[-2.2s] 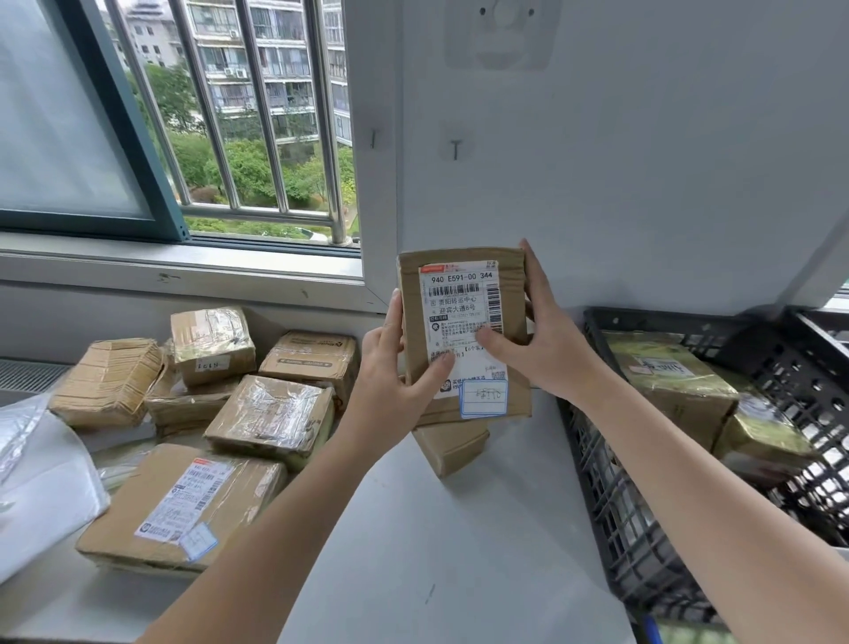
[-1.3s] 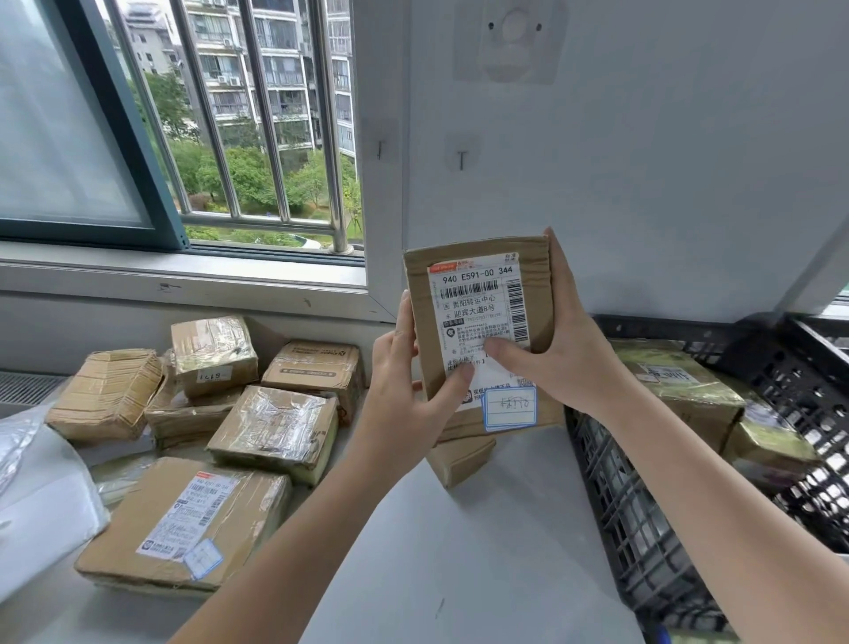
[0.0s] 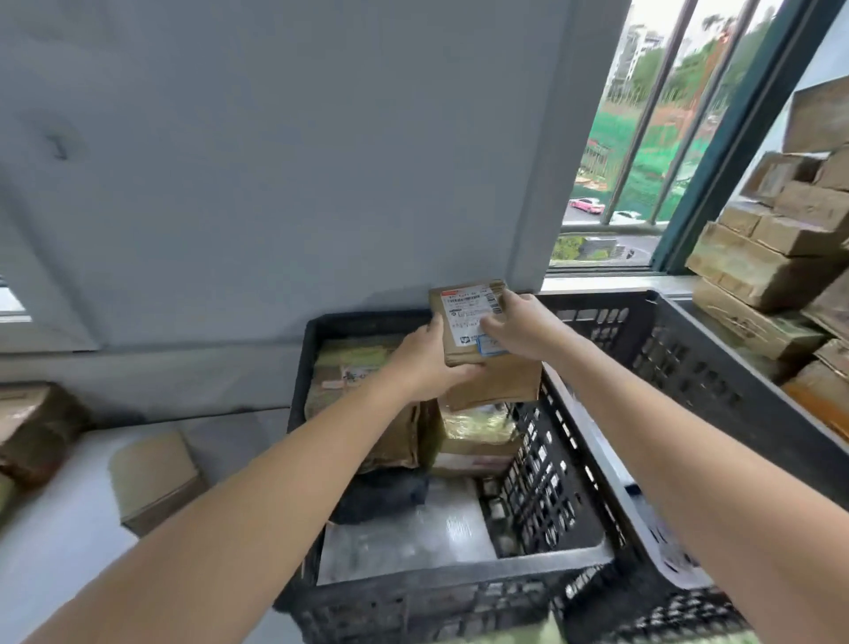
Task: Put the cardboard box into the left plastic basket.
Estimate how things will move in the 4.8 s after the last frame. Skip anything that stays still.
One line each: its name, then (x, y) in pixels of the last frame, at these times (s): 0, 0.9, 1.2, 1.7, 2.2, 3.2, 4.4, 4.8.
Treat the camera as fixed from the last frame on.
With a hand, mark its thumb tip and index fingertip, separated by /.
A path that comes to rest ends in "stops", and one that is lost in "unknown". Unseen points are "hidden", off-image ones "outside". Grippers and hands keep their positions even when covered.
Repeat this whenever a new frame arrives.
cardboard box with red-marked label: (483, 341) (480, 385) (478, 388) (477, 379) stops
small cardboard box with blue-marked label: (155, 481) (155, 481) (155, 481) (155, 481) (155, 481) (117, 425) (36, 350) outside
left hand: (489, 366)/(457, 313) (472, 411)/(458, 349) (442, 387)/(424, 318) (208, 369)/(196, 301) (98, 492)/(95, 425) (63, 464)/(64, 388) outside outside
right hand: (484, 316)/(497, 300) (480, 393)/(468, 355) (447, 361)/(447, 316) (229, 365)/(244, 307) (119, 483)/(163, 414) (111, 387)/(123, 409) (16, 300)/(46, 279) outside

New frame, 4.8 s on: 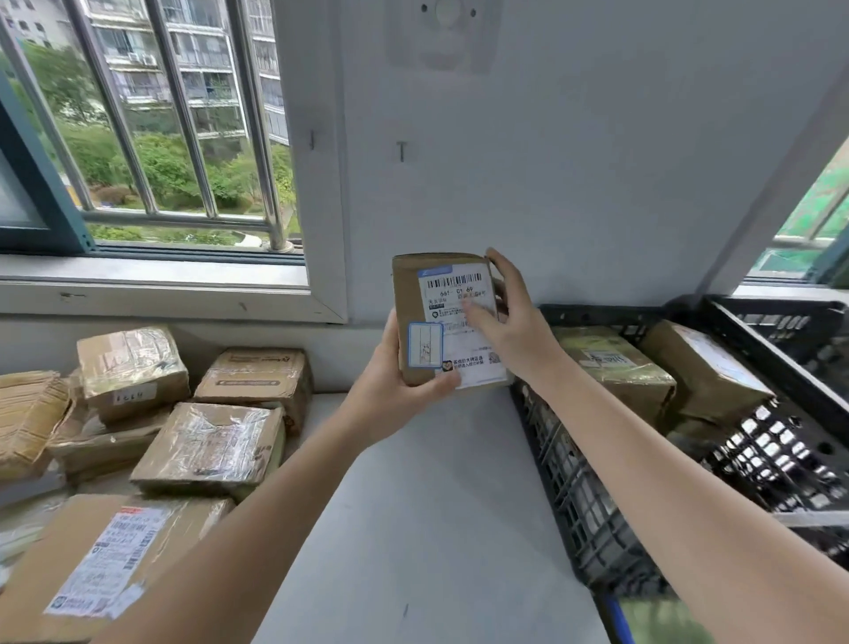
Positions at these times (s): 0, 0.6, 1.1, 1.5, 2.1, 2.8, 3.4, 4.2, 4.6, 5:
small cardboard box with blue-marked label: (451, 320) (513, 286) (544, 284) (590, 302) (815, 391) (773, 467) (769, 503) (757, 502) (776, 496) (776, 496)
left hand: (453, 377)/(431, 313) (515, 352)/(472, 263) (541, 354)/(476, 262) (584, 361)/(534, 267) (787, 393)/(784, 347) (765, 495)/(704, 411) (725, 527)/(704, 456) (723, 514)/(688, 461) (737, 479)/(706, 425) (722, 420)/(688, 356)
right hand: (460, 304)/(485, 249) (536, 294)/(581, 189) (563, 287)/(624, 172) (611, 301)/(667, 206) (834, 431)/(799, 297) (801, 502)/(710, 406) (758, 488)/(720, 464) (750, 505)/(740, 481) (751, 489)/(715, 440) (739, 425)/(709, 361)

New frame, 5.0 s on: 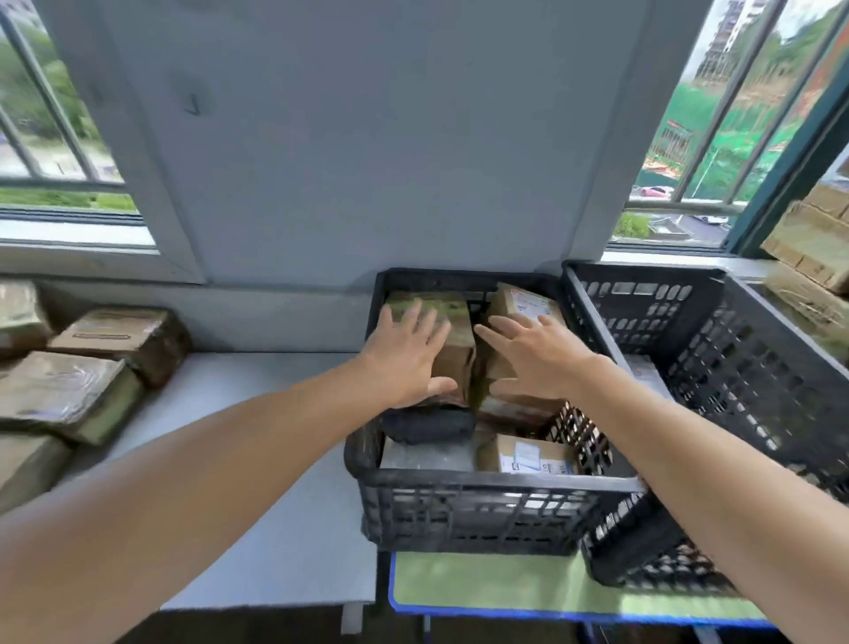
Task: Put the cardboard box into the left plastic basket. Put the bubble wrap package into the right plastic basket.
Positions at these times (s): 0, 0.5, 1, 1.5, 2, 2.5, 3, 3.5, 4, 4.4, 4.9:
left hand: (455, 376)/(446, 313) (72, 436)/(51, 357) outside outside outside outside outside outside outside outside outside
right hand: (484, 384)/(474, 319) (137, 423)/(129, 333) outside outside outside outside outside outside outside outside outside

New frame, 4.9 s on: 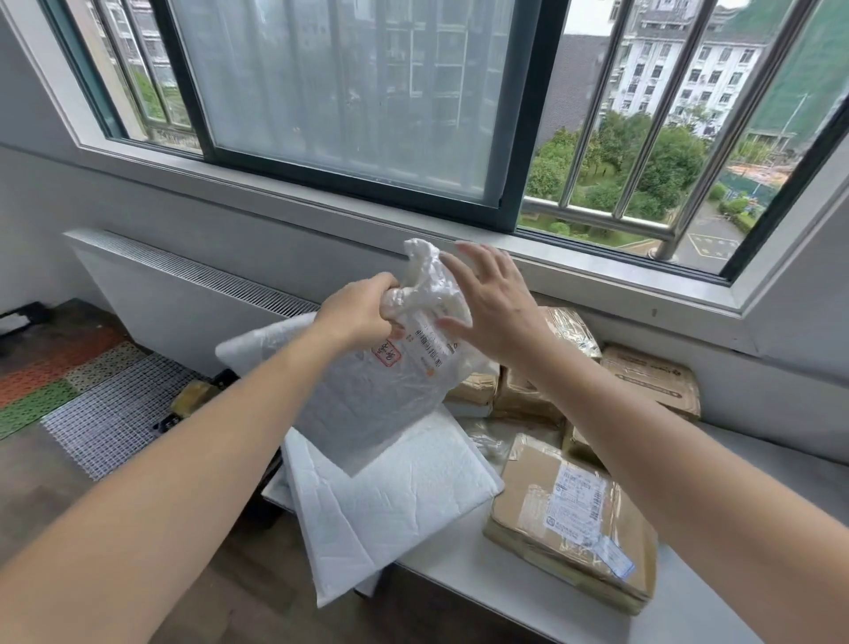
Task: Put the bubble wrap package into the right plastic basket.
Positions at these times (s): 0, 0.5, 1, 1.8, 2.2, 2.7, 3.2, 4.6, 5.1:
silver bubble wrap package with red sticker: (365, 372) (382, 328) (401, 302) (377, 388) (363, 385) (347, 405) (324, 358) (338, 424) (328, 407)
wrinkled ribbed cardboard box: (475, 385) (475, 385) (475, 385) (475, 385) (468, 358) (468, 363) (447, 369) (460, 374) (462, 375)
left hand: (403, 332)/(398, 291) (407, 298)/(423, 261) (400, 314)/(378, 324) (369, 397)/(337, 391) (353, 391)/(323, 380) (343, 403)/(308, 393) (318, 365)/(292, 359) (315, 440)/(289, 425) (303, 420)/(280, 405)
right hand: (435, 322)/(444, 253) (422, 314)/(434, 307) (464, 308)/(456, 323) (470, 402)/(485, 381) (469, 374)/(494, 363) (482, 380)/(493, 392) (463, 383)/(467, 393) (403, 391)/(419, 384) (366, 386)/(379, 383)

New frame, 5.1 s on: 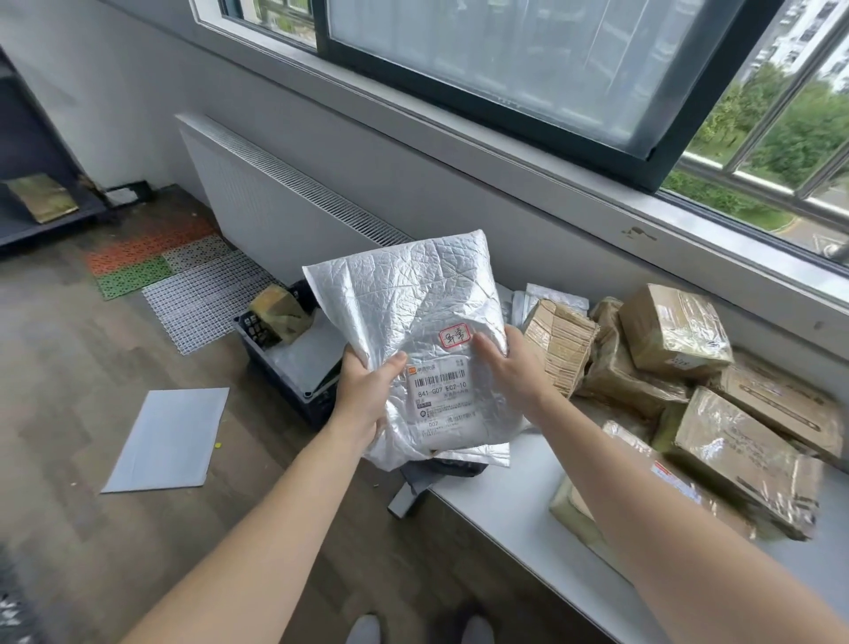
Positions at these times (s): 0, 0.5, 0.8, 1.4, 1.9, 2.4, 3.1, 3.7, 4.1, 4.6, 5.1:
silver bubble wrap package with red sticker: (418, 345) (437, 338) (451, 345) (553, 288) outside hidden hidden hidden outside outside outside
left hand: (403, 355)/(379, 334) (424, 341)/(397, 324) (442, 339)/(407, 328) (558, 288)/(505, 272) outside unknown
right hand: (473, 335)/(481, 334) (498, 328)/(494, 324) (508, 331)/(504, 336) (601, 306)/(650, 259) outside unknown

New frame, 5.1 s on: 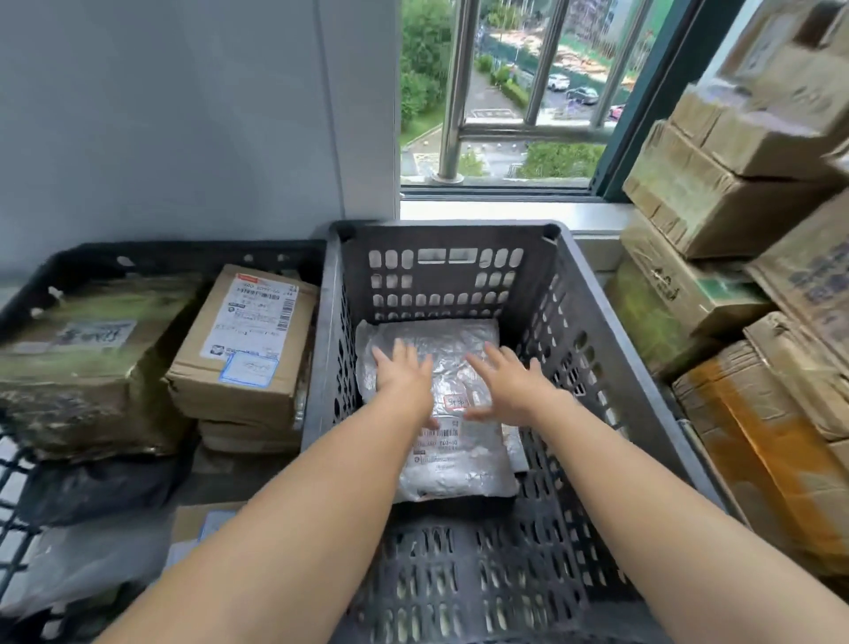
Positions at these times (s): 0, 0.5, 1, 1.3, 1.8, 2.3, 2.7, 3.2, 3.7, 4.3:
left hand: (442, 421)/(428, 343) (115, 339)/(62, 197) unknown
right hand: (460, 415)/(467, 345) (187, 326)/(210, 195) unknown

